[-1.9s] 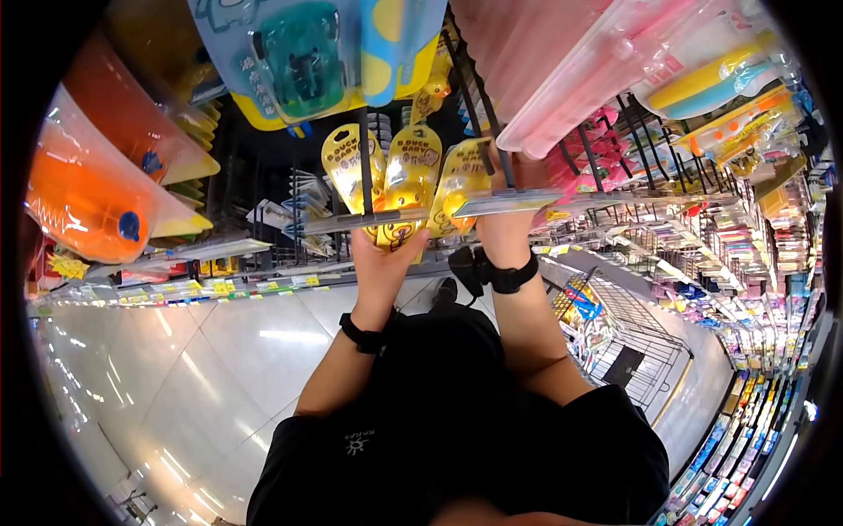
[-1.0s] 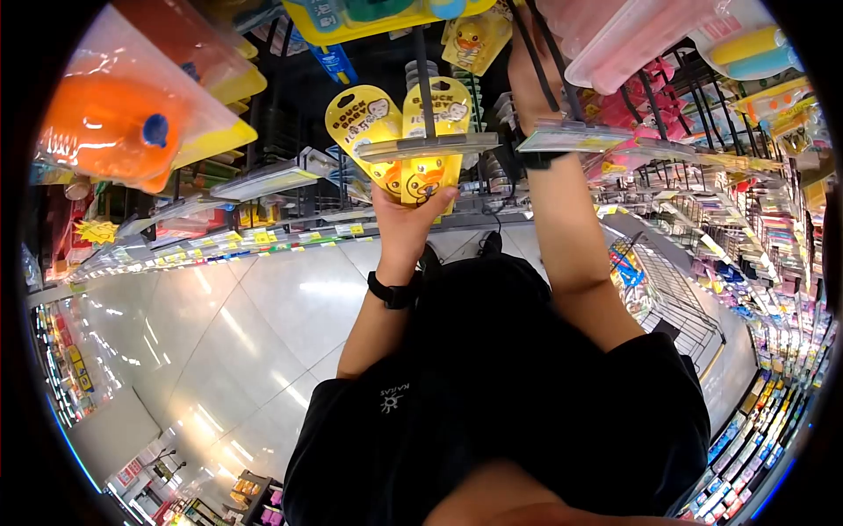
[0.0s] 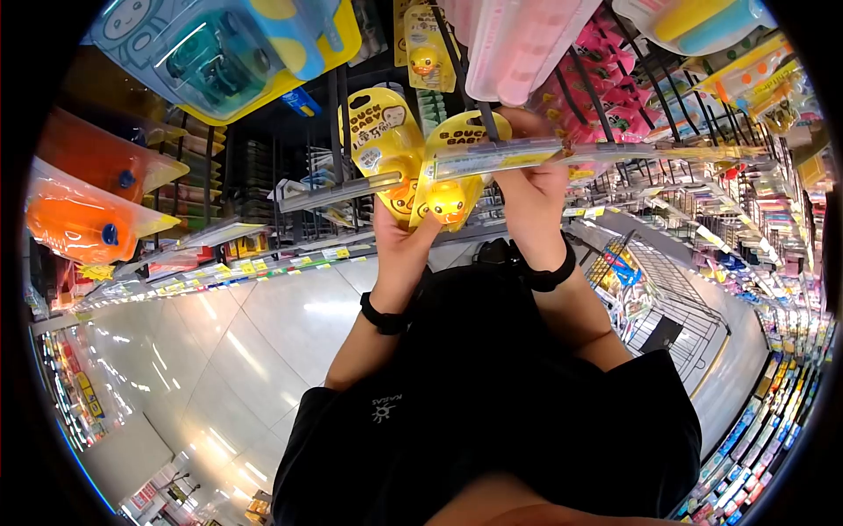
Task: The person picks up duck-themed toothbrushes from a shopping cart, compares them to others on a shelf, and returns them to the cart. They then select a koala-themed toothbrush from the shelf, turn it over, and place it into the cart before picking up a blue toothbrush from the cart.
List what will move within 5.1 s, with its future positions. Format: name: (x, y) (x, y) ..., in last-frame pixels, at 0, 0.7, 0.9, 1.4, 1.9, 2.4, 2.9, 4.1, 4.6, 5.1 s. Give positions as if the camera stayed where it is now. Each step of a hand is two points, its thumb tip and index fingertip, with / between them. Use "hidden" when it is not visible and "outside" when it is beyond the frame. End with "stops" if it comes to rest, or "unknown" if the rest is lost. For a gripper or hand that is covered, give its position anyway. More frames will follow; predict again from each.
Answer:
yellow duck toothbrush pack: (454, 171) (444, 137) (432, 110) (422, 92) (428, 71) (428, 71) (428, 71) hidden hidden hidden
yellow duck toothbrush pack: (387, 151) (385, 140) (375, 125) (321, 150) (386, 198) (475, 190) (453, 183) (438, 87) (514, 118) (583, 157)
left hand: (441, 205)/(413, 168) (443, 175)/(425, 149) (430, 144)/(407, 125) (345, 165)/(345, 148) (395, 219)/(400, 198) (460, 205)/(455, 154) (442, 145)/(440, 124) (427, 35)/(421, 27) (401, 87)/(389, 64) (572, 246)/(567, 246)
right hand: (484, 151)/(492, 113) (469, 107)/(485, 79) (440, 100)/(465, 63) (435, 58)/(456, 31) (431, 197)/(427, 158) (513, 144)/(513, 115) (478, 150)/(475, 123) (454, 48)/(462, 31) (486, 107)/(503, 88) (663, 265)/(662, 260)

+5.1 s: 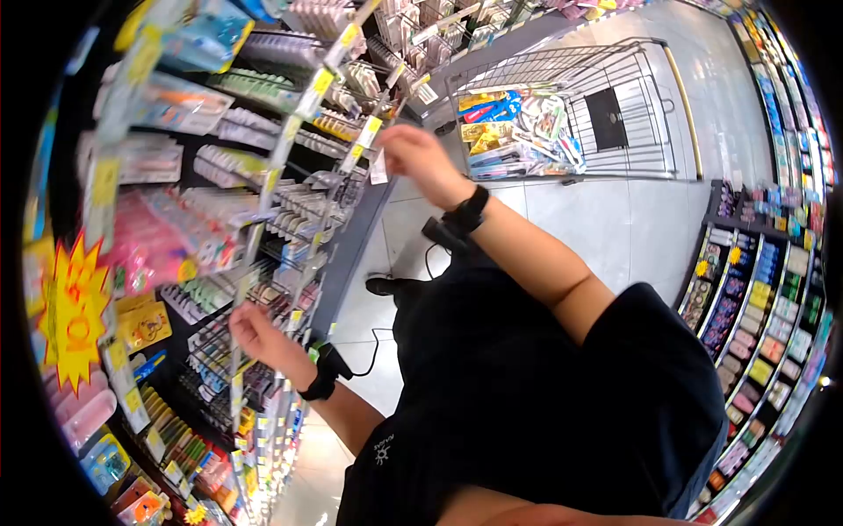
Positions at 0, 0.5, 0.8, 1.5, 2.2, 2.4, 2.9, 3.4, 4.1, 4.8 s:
yellow duck toothbrush pack: (482, 135) (482, 135) (482, 135) (481, 128) (481, 119) (476, 126) (475, 132) (475, 133) (491, 111) (490, 118)
left hand: (248, 304)/(250, 303) (457, 151)/(452, 150) (463, 154)/(463, 154) (469, 152)/(471, 154) unknown
right hand: (388, 140)/(378, 139) (503, 115)/(502, 120) (484, 133)/(483, 121) (485, 132)/(481, 127) (482, 105)/(483, 101) (479, 127)/(479, 125) (480, 137)/(479, 135) (477, 137)/(475, 138) (498, 103)/(492, 108) (490, 112)/(481, 116)

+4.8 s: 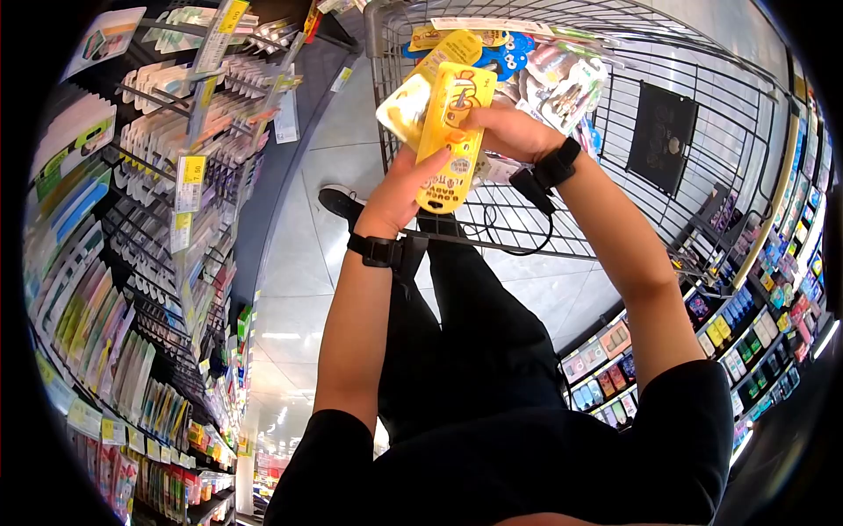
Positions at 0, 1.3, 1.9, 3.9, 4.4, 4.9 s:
yellow duck toothbrush pack: (441, 37) (441, 37) (441, 37) (472, 60) (410, 488) outside
yellow duck toothbrush pack: hidden (484, 132) (492, 196) (394, 245) (324, 514) outside
yellow duck toothbrush pack: (453, 137) (431, 140) (453, 156) (358, 190) (250, 474) outside
left hand: (443, 147)/(445, 126) (462, 174)/(436, 132) (464, 211)/(447, 149) (407, 281)/(369, 214) outside/(288, 487) outside
right hand: (457, 119)/(434, 112) (508, 187)/(503, 136) (531, 157)/(506, 157) (505, 63)/(505, 57) outside outside

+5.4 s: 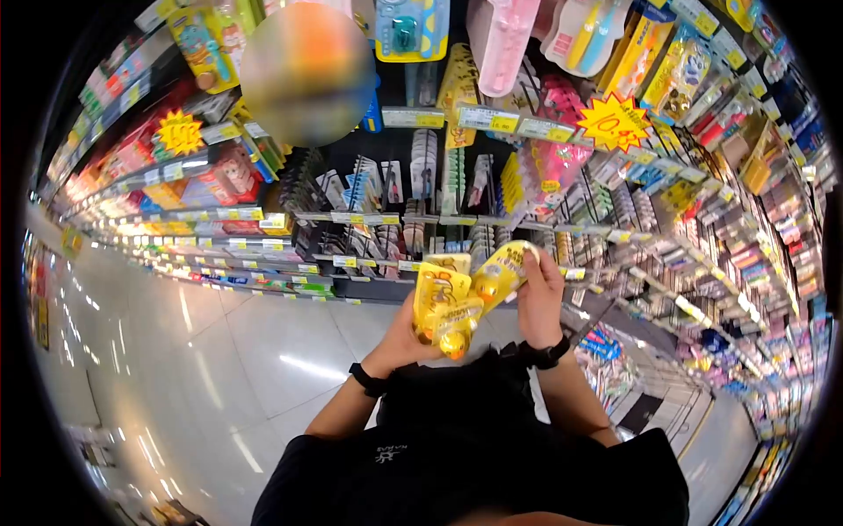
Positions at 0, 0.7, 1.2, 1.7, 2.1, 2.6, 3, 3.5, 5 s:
yellow duck toothbrush pack: (498, 279) (483, 152) (468, 139) (466, 130) (470, 121) (468, 113) (465, 104) (459, 106) (469, 110)
yellow duck toothbrush pack: (456, 329) (396, 232) (395, 186) (403, 186) (391, 182) (398, 179) (386, 181) (382, 184) (426, 166)
yellow duck toothbrush pack: (441, 287) (364, 208) (374, 156) (391, 147) (374, 143) (373, 141) (361, 145) hidden (422, 133)
left hand: (452, 351)/(439, 279) (408, 249)/(375, 220) (399, 199)/(379, 170) (408, 200)/(397, 162) (400, 191)/(381, 165) (406, 188)/(383, 162) (395, 190)/(374, 167) (387, 199)/(379, 175) (423, 184)/(419, 152)
right hand: (532, 251)/(521, 243) (496, 123)/(495, 112) (483, 129)/(483, 117) (480, 119)/(476, 110) (474, 124)/(472, 112) (478, 97)/(489, 86) (472, 89)/(482, 80) (461, 102)/(479, 87) (454, 122)/(478, 101)

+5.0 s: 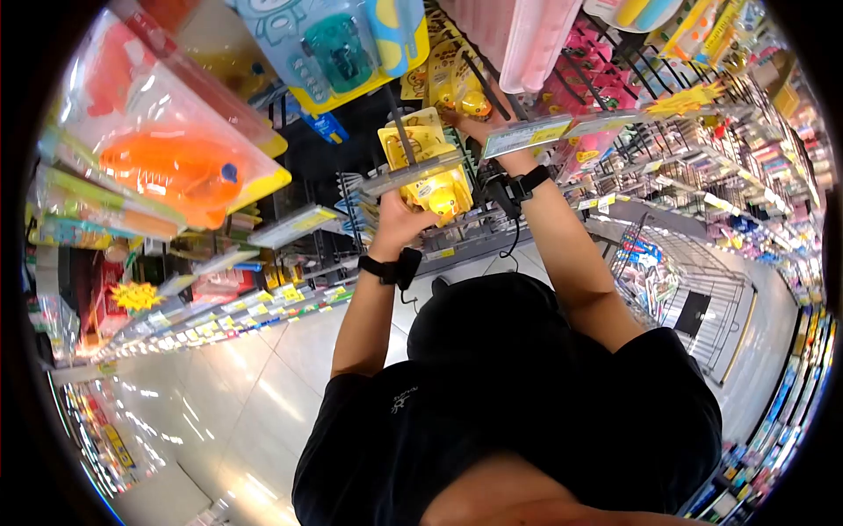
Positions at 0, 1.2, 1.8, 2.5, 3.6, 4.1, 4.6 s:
yellow duck toothbrush pack: (435, 181) (423, 144) (510, 208) (496, 161) (474, 116) (463, 107) (463, 107)
pale yellow duck toothbrush pack: hidden hidden hidden (461, 224) (461, 223) (477, 216) (512, 203)
yellow duck toothbrush pack: (411, 138) (394, 107) (454, 207) (417, 215) (422, 224) (437, 217) (462, 210)
left hand: (441, 208)/(417, 163) (432, 172)/(403, 135) (491, 235)/(457, 190) (451, 224)/(422, 198) (457, 236)/(423, 205) (476, 232)/(443, 197) (501, 222)/(468, 195)
right hand: (448, 111)/(469, 69) (476, 129)/(492, 79) (502, 180)/(496, 152) (498, 148)/(499, 118) (470, 105)/(494, 82) (502, 131)/(511, 110) (536, 231)/(516, 182)

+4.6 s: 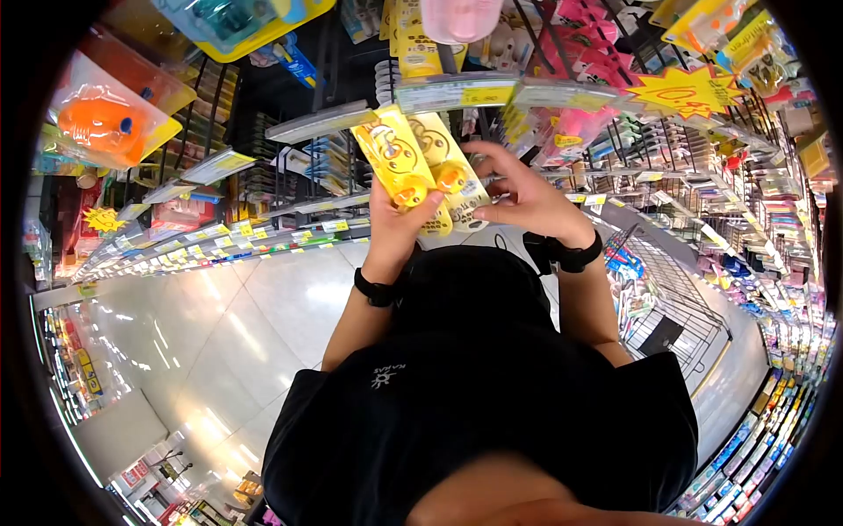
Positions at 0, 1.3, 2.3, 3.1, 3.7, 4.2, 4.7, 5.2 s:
pale yellow duck toothbrush pack: (448, 171) (471, 179) (430, 91) (434, 73) (431, 54) stops
yellow duck toothbrush pack: (402, 171) (372, 258) (413, 160) (423, 151) (470, 163) (465, 139) (444, 112) (433, 127)
left hand: (441, 191)/(412, 156) (360, 228)/(344, 225) (398, 137)/(409, 128) (410, 120)/(421, 110) (459, 140)/(456, 123) (442, 104)/(437, 84) (433, 99)/(419, 78) (425, 96)/(419, 67)
right hand: (478, 208)/(468, 150) (484, 117)/(474, 105) (445, 83)/(463, 44) (432, 88)/(473, 40) (476, 140)/(472, 121) (472, 102)/(478, 73) (457, 94)/(475, 64) (451, 99)/(465, 75)

